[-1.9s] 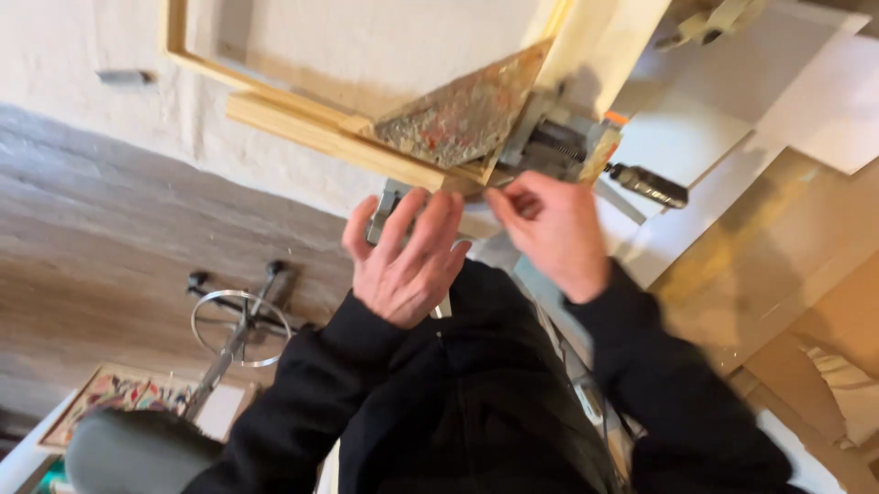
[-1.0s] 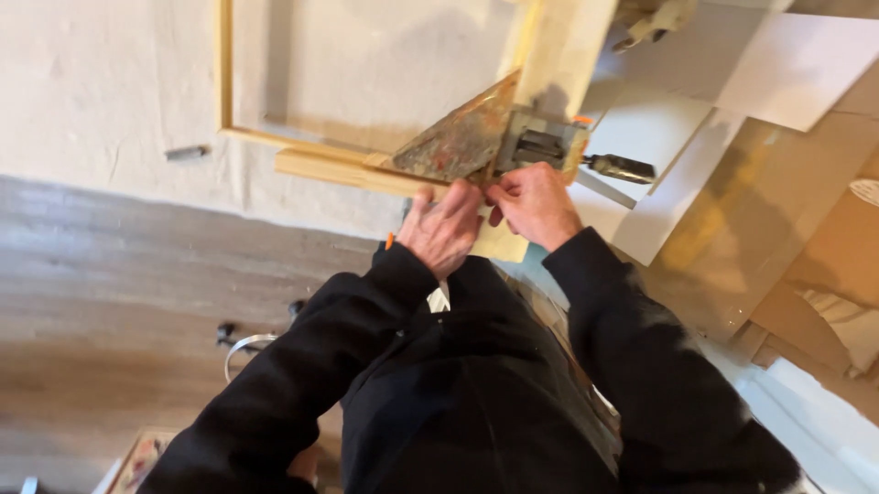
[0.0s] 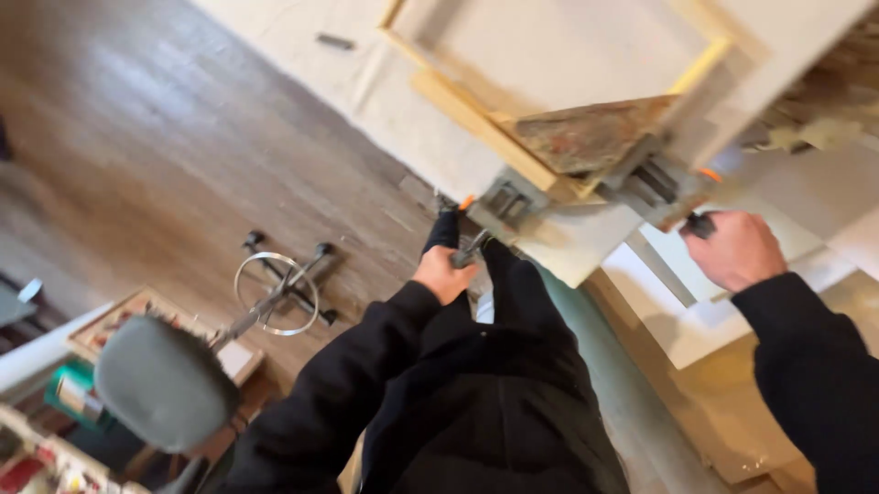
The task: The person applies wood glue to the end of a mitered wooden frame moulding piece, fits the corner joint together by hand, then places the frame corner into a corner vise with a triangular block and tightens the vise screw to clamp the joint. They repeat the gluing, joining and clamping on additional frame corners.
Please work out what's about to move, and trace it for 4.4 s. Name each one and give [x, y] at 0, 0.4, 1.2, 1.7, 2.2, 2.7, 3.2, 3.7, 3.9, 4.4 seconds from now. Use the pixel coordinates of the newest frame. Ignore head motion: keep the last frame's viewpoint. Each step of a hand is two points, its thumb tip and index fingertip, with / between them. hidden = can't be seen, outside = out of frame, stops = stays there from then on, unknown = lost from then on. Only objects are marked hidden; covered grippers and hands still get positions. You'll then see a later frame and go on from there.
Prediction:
small metal strip of V-nails: [335, 41] [335, 41] [316, 35] [288, 112] [278, 134] [251, 103] [242, 104] [241, 105] [236, 107] [238, 130]
black vise screw handle: [463, 257] [463, 245] [380, 201] [380, 201] [380, 201] [380, 201] hidden hidden hidden hidden
black vise screw handle: [711, 229] [703, 220] outside stops
left hand: [473, 267]/[461, 272] [485, 255]/[469, 252] [316, 48]/[319, 35] [270, 111]/[290, 106] [260, 129]/[284, 129] [233, 105]/[252, 101] [228, 105]/[247, 108] [230, 114]/[249, 115] [228, 119]/[241, 111] [228, 142]/[247, 139]
right hand: [681, 230]/[696, 232] [681, 230]/[692, 220] [406, 166]/[406, 143] [293, 108]/[284, 80] [291, 136]/[287, 113] [302, 125]/[306, 120] [251, 102]/[224, 66] [284, 103]/[271, 89] [284, 123]/[280, 107] [258, 143]/[248, 120]

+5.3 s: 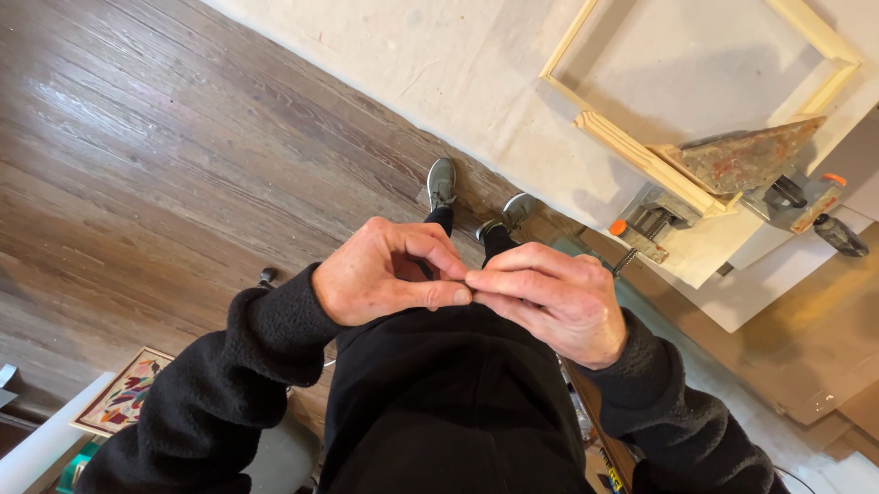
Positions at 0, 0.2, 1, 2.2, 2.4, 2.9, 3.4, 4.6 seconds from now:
small metal strip of V-nails: hidden hidden [460, 115] [510, 86] [510, 86] [510, 86] [510, 86] hidden
tiny metal V-nail: hidden hidden [581, 248] [727, 242] [721, 240] hidden hidden hidden
left hand: [456, 299]/[461, 288] [460, 302]/[465, 294] [477, 130]/[478, 117] [710, 251]/[724, 241] [712, 252]/[723, 242] [710, 243]/[719, 236] [710, 237]/[716, 228] [703, 244]/[707, 242]
right hand: [481, 302]/[475, 278] [482, 300]/[479, 282] [598, 254]/[587, 256] [733, 256]/[733, 244] [727, 255]/[727, 244] unknown

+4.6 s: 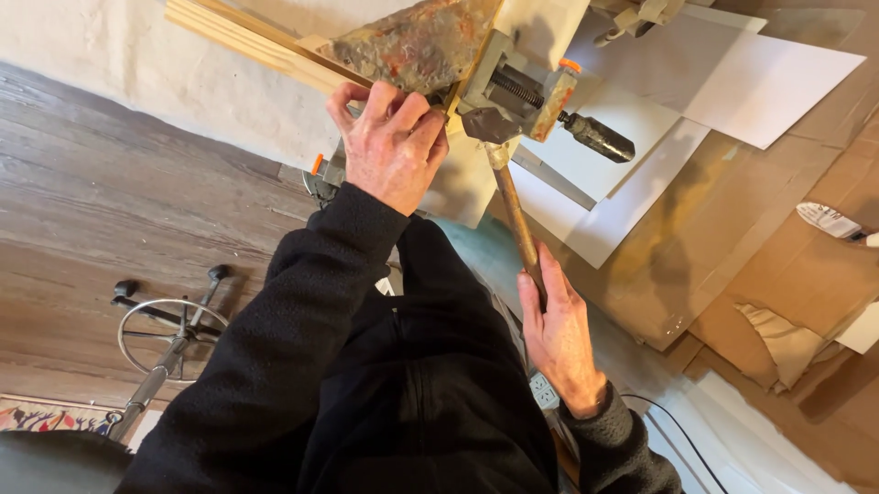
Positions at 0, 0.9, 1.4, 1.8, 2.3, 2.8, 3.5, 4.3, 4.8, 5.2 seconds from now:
wooden-handled hammer: [514, 206] [491, 193] [501, 193] [506, 195] [591, 199] [513, 256] [482, 212] [528, 221] [646, 102] hidden
left hand: [435, 128]/[433, 124] [432, 123]/[425, 118] [429, 122]/[423, 119] [431, 124]/[422, 114] [424, 93]/[421, 92] [412, 134]/[426, 36] [403, 131]/[430, 55] [410, 138]/[430, 64] [415, 175]/[428, 72] [372, 249]/[327, 205]
right hand: [524, 276]/[539, 239] [507, 262]/[521, 221] [514, 262]/[528, 226] [520, 267]/[535, 229] [573, 288]/[579, 252] [517, 316]/[527, 313] [488, 280]/[497, 268] [507, 288]/[512, 269] [651, 180]/[652, 161] outside

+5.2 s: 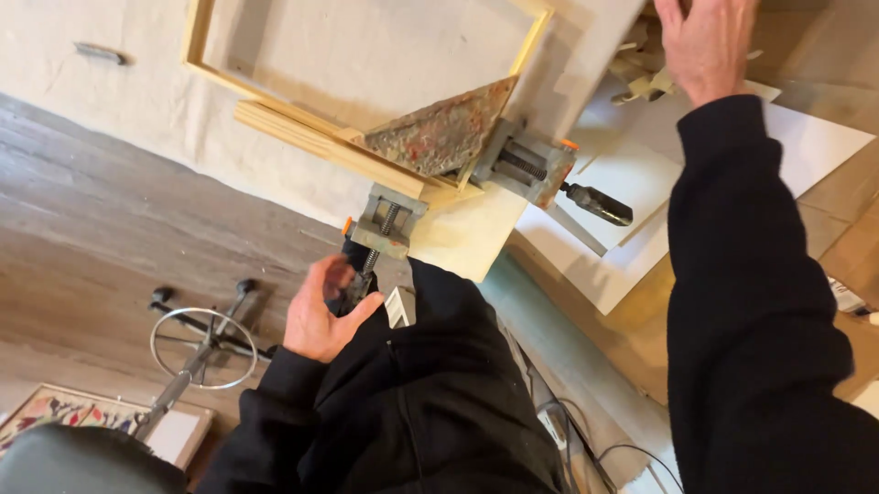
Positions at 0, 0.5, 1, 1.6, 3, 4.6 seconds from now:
rectangular wooden frame: [371, 48] [371, 48] [371, 48] [371, 48] [371, 48] [368, 79]
black vise screw handle: [354, 292] [353, 299] [345, 292] [368, 309] [337, 321] [459, 289]
black vise screw handle: [599, 204] [581, 210] [580, 205] [605, 213] [582, 210] [630, 179]
left hand: [377, 296]/[337, 256] [377, 288]/[361, 304] [372, 299]/[353, 318] [385, 313]/[360, 304] [321, 304]/[338, 291] [191, 58]/[141, 38]
right hand: outside [565, 184]/[572, 216] [549, 196]/[575, 198] [613, 194]/[600, 228] [574, 220]/[593, 218] [521, 66]/[531, 38]

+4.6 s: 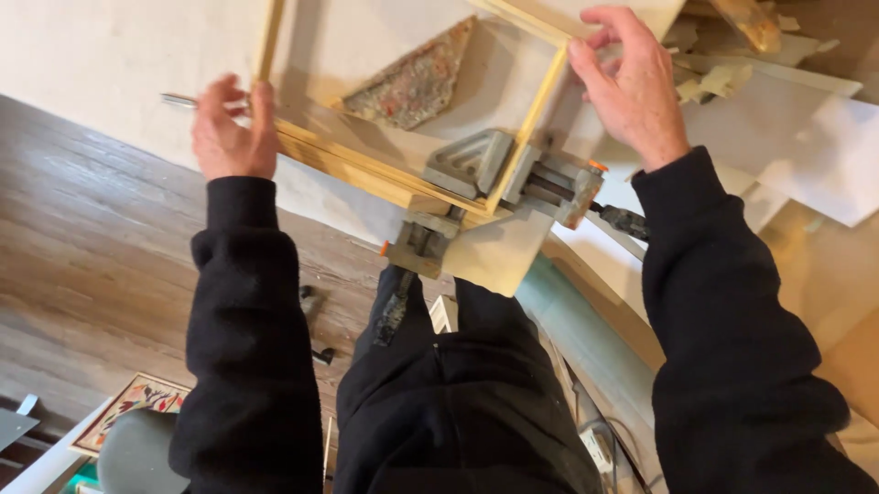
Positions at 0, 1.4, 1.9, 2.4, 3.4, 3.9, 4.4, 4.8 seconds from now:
rectangular wooden frame: [409, 82] [560, 37] [530, 8] [513, 13] [503, 11] stops
paint-stained triangular block: [412, 82] [412, 82] [412, 82] [412, 82] [491, 104] [501, 126] [527, 112] [517, 129]
loose wooden spacer strip: [360, 176] [360, 176] [360, 176] [360, 176] [360, 176] [360, 176] [360, 176] [387, 162]
right hand: [574, 45]/[584, 12] [379, 191]/[391, 156] [375, 193]/[362, 164] [646, 91]/[653, 78] [583, 58]/[603, 41] [587, 61]/[599, 36] [589, 70]/[599, 41] [530, 162]/[514, 105]

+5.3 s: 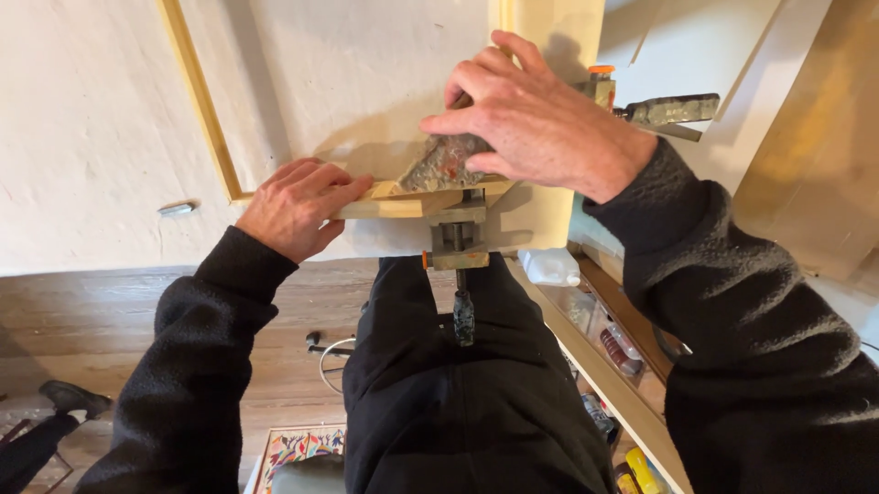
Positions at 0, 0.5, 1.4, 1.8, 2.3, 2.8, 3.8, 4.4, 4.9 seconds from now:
paint-stained triangular block: [453, 151] [450, 145] [442, 138] [462, 101] [478, 118] stops
loose wooden spacer strip: [364, 207] [366, 206] [407, 197] [408, 189] [418, 188] [422, 189] [422, 185] [424, 185] [413, 206]
black vise screw handle: [464, 318] [464, 318] [464, 318] [464, 318] [462, 314] [462, 317] [461, 310] [466, 312] [448, 329]
left hand: [342, 217]/[371, 180] [344, 221]/[369, 180] [401, 232]/[430, 203] [445, 218]/[468, 195] [457, 208]/[473, 197] [459, 211]/[473, 201] [463, 206]/[471, 195] [465, 203]/[473, 194] [466, 224]/[472, 204]
right hand: [474, 175]/[434, 131] [465, 166]/[425, 125] [465, 153]/[428, 111] [519, 148]/[522, 102] [450, 320]/[471, 298] [460, 315]/[464, 295] [478, 305]/[455, 302] [478, 307]/[445, 303] [542, 275]/[522, 273]

